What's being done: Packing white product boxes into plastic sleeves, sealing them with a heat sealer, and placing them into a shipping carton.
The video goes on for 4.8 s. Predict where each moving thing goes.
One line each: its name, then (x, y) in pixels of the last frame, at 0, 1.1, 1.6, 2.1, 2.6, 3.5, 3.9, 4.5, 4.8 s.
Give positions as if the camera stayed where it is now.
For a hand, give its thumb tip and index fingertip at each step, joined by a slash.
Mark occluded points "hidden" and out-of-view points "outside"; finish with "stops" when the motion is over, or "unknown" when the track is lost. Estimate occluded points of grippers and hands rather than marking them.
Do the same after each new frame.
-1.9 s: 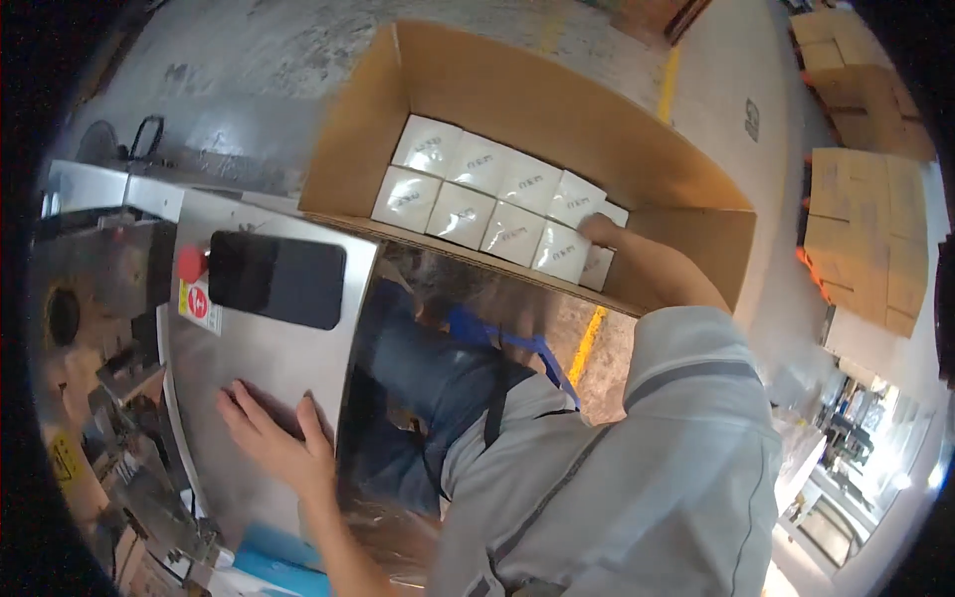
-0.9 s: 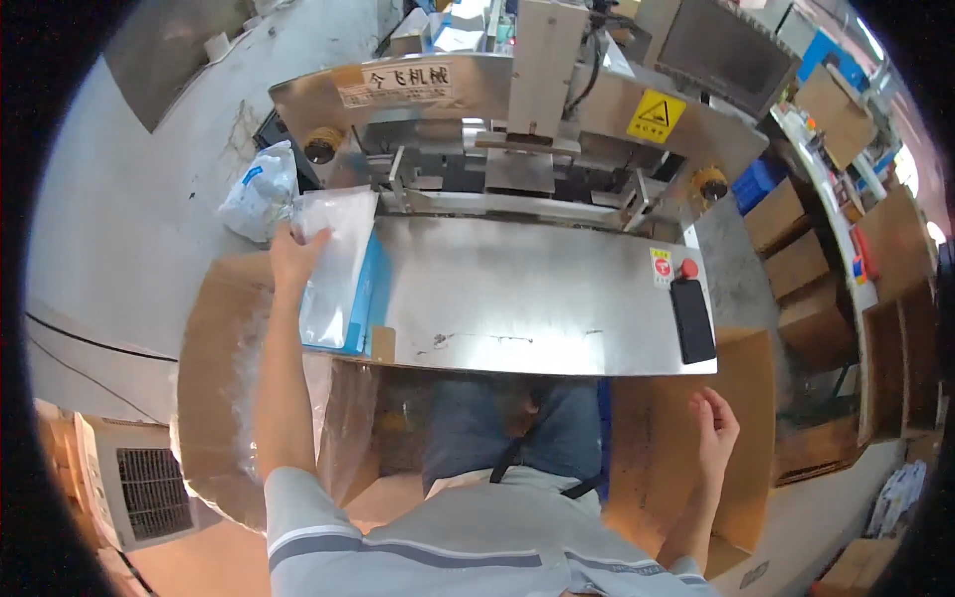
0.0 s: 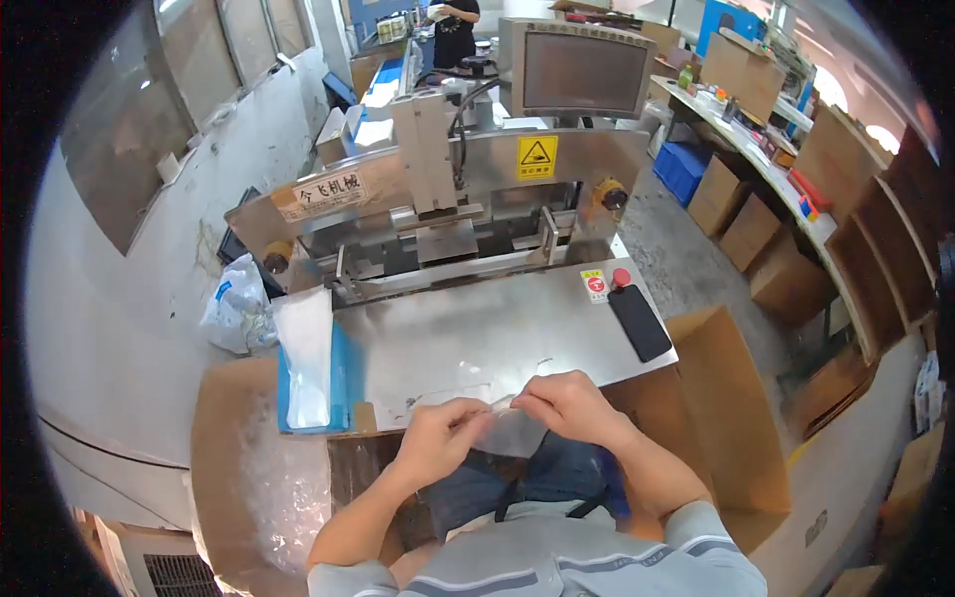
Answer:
clear plastic sleeve: (509, 427) (519, 451) (472, 365) (441, 314) (454, 298) (460, 286) hidden hidden hidden
left hand: (495, 420)/(494, 415) (491, 450)/(485, 448) (443, 327)/(442, 335) (432, 262)/(419, 251) (494, 375)/(465, 349) (468, 368)/(426, 345) (463, 368)/(424, 346) (433, 298)/(417, 298) (440, 289)/(428, 296)
right hand: (525, 407)/(529, 403) (544, 454)/(544, 449) (511, 317)/(517, 326) (456, 268)/(459, 261) (464, 275)/(463, 250) (455, 251)/(461, 232) (483, 253)/(489, 231) (493, 294)/(501, 277) (479, 297)/(485, 279)

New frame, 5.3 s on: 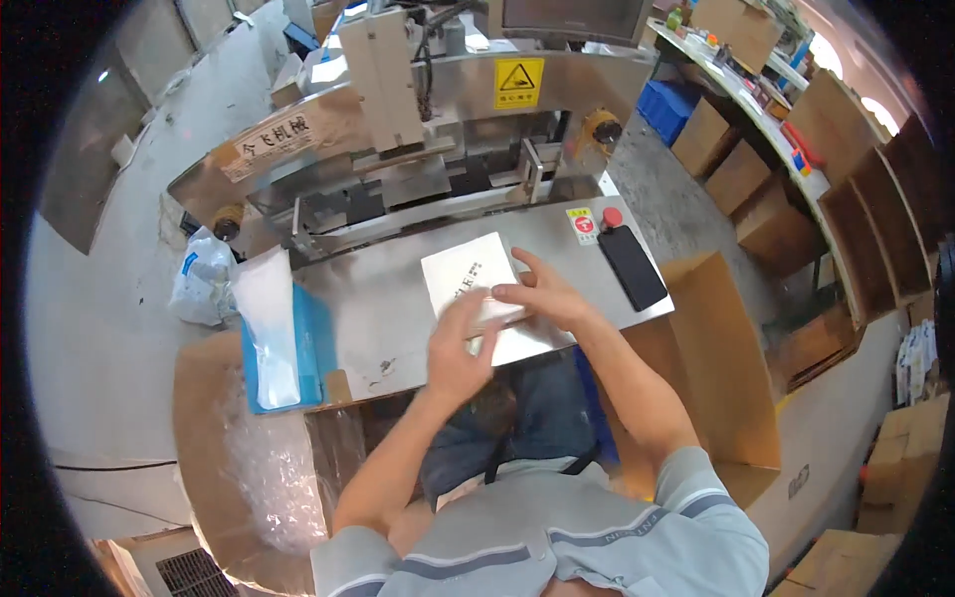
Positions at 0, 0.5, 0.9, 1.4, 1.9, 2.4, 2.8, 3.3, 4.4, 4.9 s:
white product pack: (472, 281) (570, 281) (570, 287) (581, 286) (575, 285) (663, 308) (720, 347) (656, 452) hidden hidden
left hand: (494, 323)/(485, 293) (402, 221)/(386, 216) (416, 181)/(424, 179) (186, 396)/(181, 394) (526, 285)/(503, 258) (653, 292)/(636, 259) (541, 282)/(526, 245) (534, 286)/(523, 248) (550, 294)/(537, 264) (260, 269)/(243, 267)
right hand: (501, 290)/(519, 255) (596, 297)/(608, 259) (602, 302)/(610, 265) (616, 312)/(625, 262) (623, 309)/(622, 260) (681, 335)/(690, 294) (721, 364)/(740, 356) (659, 462)/(654, 463) (657, 398)/(657, 395) (688, 329)/(683, 317)

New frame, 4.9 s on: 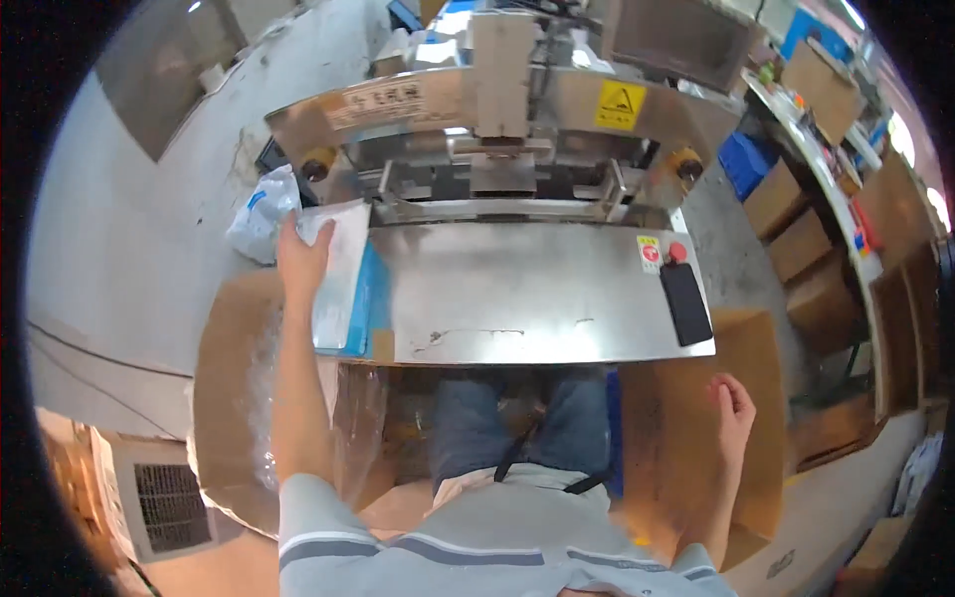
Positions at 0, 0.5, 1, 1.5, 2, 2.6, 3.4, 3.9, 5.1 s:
clear plastic sleeve: hidden (339, 240) (543, 383) (543, 403) (535, 394) (500, 264) (501, 241) (506, 239) hidden
left hand: (331, 221)/(315, 214) (314, 222)/(315, 220) (525, 363)/(523, 357) (541, 380)/(551, 353) (506, 398)/(502, 395) (485, 213)/(483, 218) (533, 320)/(510, 285) (534, 321)/(511, 289) (503, 295)/(463, 267)
right hand: (728, 388)/(726, 376) (677, 348)/(679, 328) (555, 361)/(565, 359) (552, 389)/(562, 380) (569, 411)/(567, 407) (548, 223)/(549, 226) (515, 218)/(520, 190) (518, 206)/(525, 182) (560, 264)/(566, 244)

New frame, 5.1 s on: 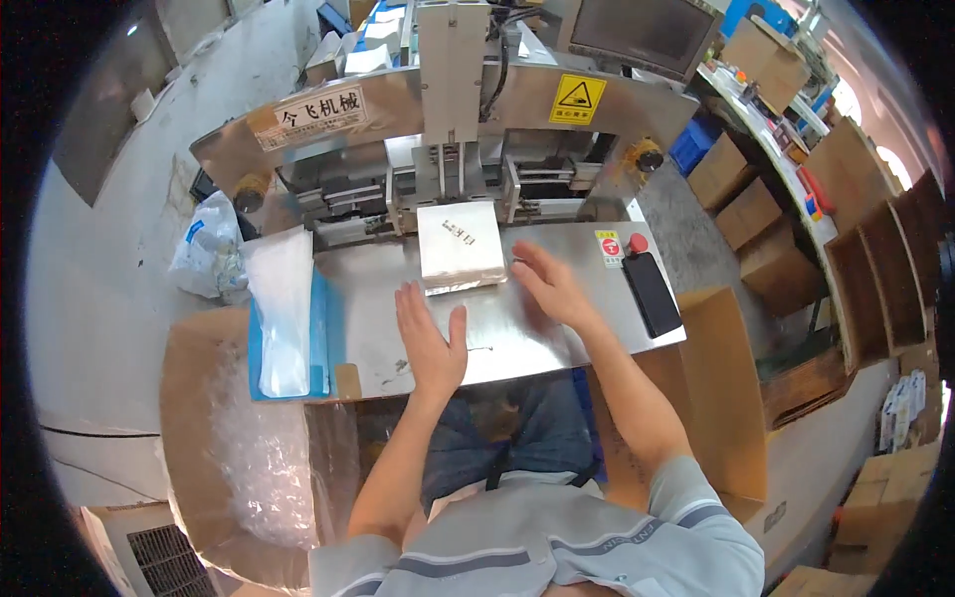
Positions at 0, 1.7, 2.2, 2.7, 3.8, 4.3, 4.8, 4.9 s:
white product pack: (460, 246) (727, 406) (680, 475) (671, 477) hidden hidden hidden hidden
clear plastic sleeve: hidden hidden hidden hidden hidden (272, 284) (497, 387) (506, 405)
left hand: (463, 309)/(415, 283) (410, 221)/(404, 225) (485, 305)/(466, 278) (481, 304)/(463, 278) (240, 338)/(226, 334) (241, 270)/(239, 267) (486, 380)/(485, 373) (493, 391)/(486, 391)
right hand: (520, 268)/(523, 244) (734, 425)/(753, 425) (689, 486)/(692, 490) (655, 484)/(654, 481) (714, 329)/(714, 313) (685, 336)/(683, 317) (511, 379)/(508, 359) (520, 384)/(523, 377)

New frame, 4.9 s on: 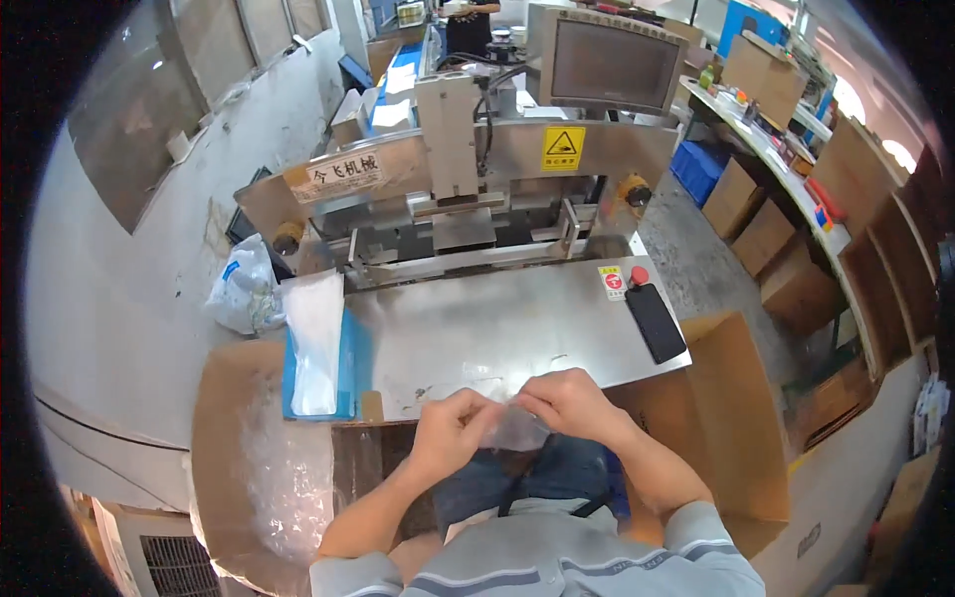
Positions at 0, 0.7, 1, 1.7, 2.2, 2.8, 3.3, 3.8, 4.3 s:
white product pack: hidden hidden hidden hidden hidden hidden (462, 256) (462, 256) (472, 285)
clear plastic sleeve: (513, 424) (520, 430) (514, 421) (470, 291) (468, 279) (472, 287) (469, 273) hidden hidden
left hand: (501, 410)/(496, 412) (514, 431)/(519, 423) (480, 423)/(482, 422) (455, 246)/(448, 247) (505, 351)/(477, 324) (508, 361)/(477, 334) (491, 355)/(444, 328) (485, 354)/(439, 331) (452, 302)/(422, 297)
right hand: (526, 405)/(530, 400) (535, 431)/(541, 422) (550, 433)/(548, 429) (509, 243)/(512, 246) (482, 264)/(483, 234) (481, 256)/(481, 228) (478, 239)/(482, 217) (519, 269)/(524, 244) (514, 294)/(520, 280)

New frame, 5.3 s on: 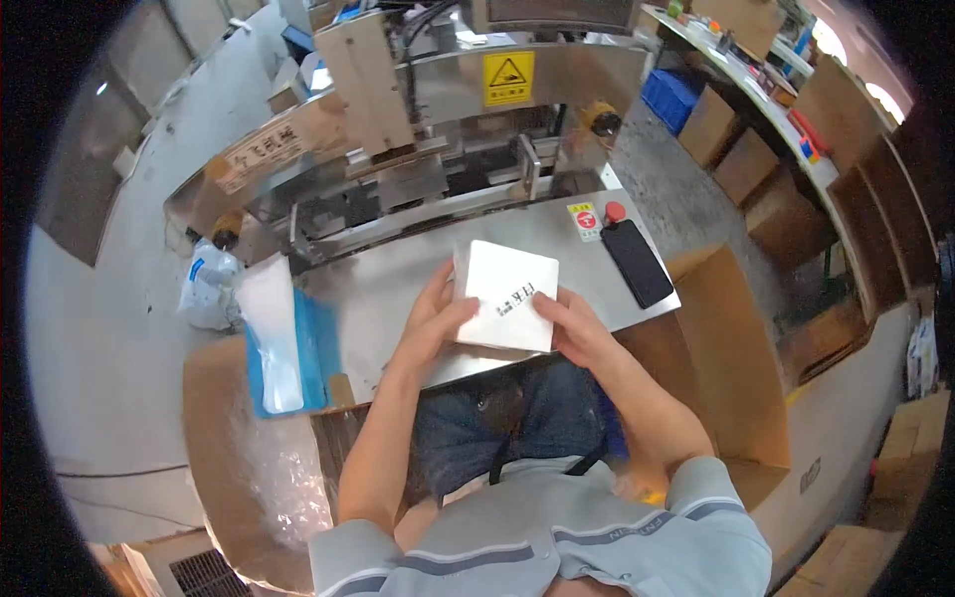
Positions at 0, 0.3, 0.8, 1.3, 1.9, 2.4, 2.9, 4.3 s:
white product pack: (507, 297) (634, 265) (661, 328) (611, 313) hidden hidden hidden hidden
clear plastic sleeve: hidden hidden hidden hidden hidden (273, 313) (465, 361) (456, 342)
left hand: (476, 300)/(460, 262) (347, 217)/(356, 218) (356, 220)/(354, 218) (244, 313)/(231, 305) (221, 336)/(222, 330) (230, 280)/(229, 281) (450, 353)/(451, 341) (419, 348)/(416, 353)
right hand: (540, 294)/(533, 281) (666, 275)/(663, 258) (673, 333)/(666, 341) (613, 331)/(613, 341) (651, 315)/(651, 313) (691, 295)/(689, 285) (472, 351)/(470, 318) (503, 335)/(510, 333)

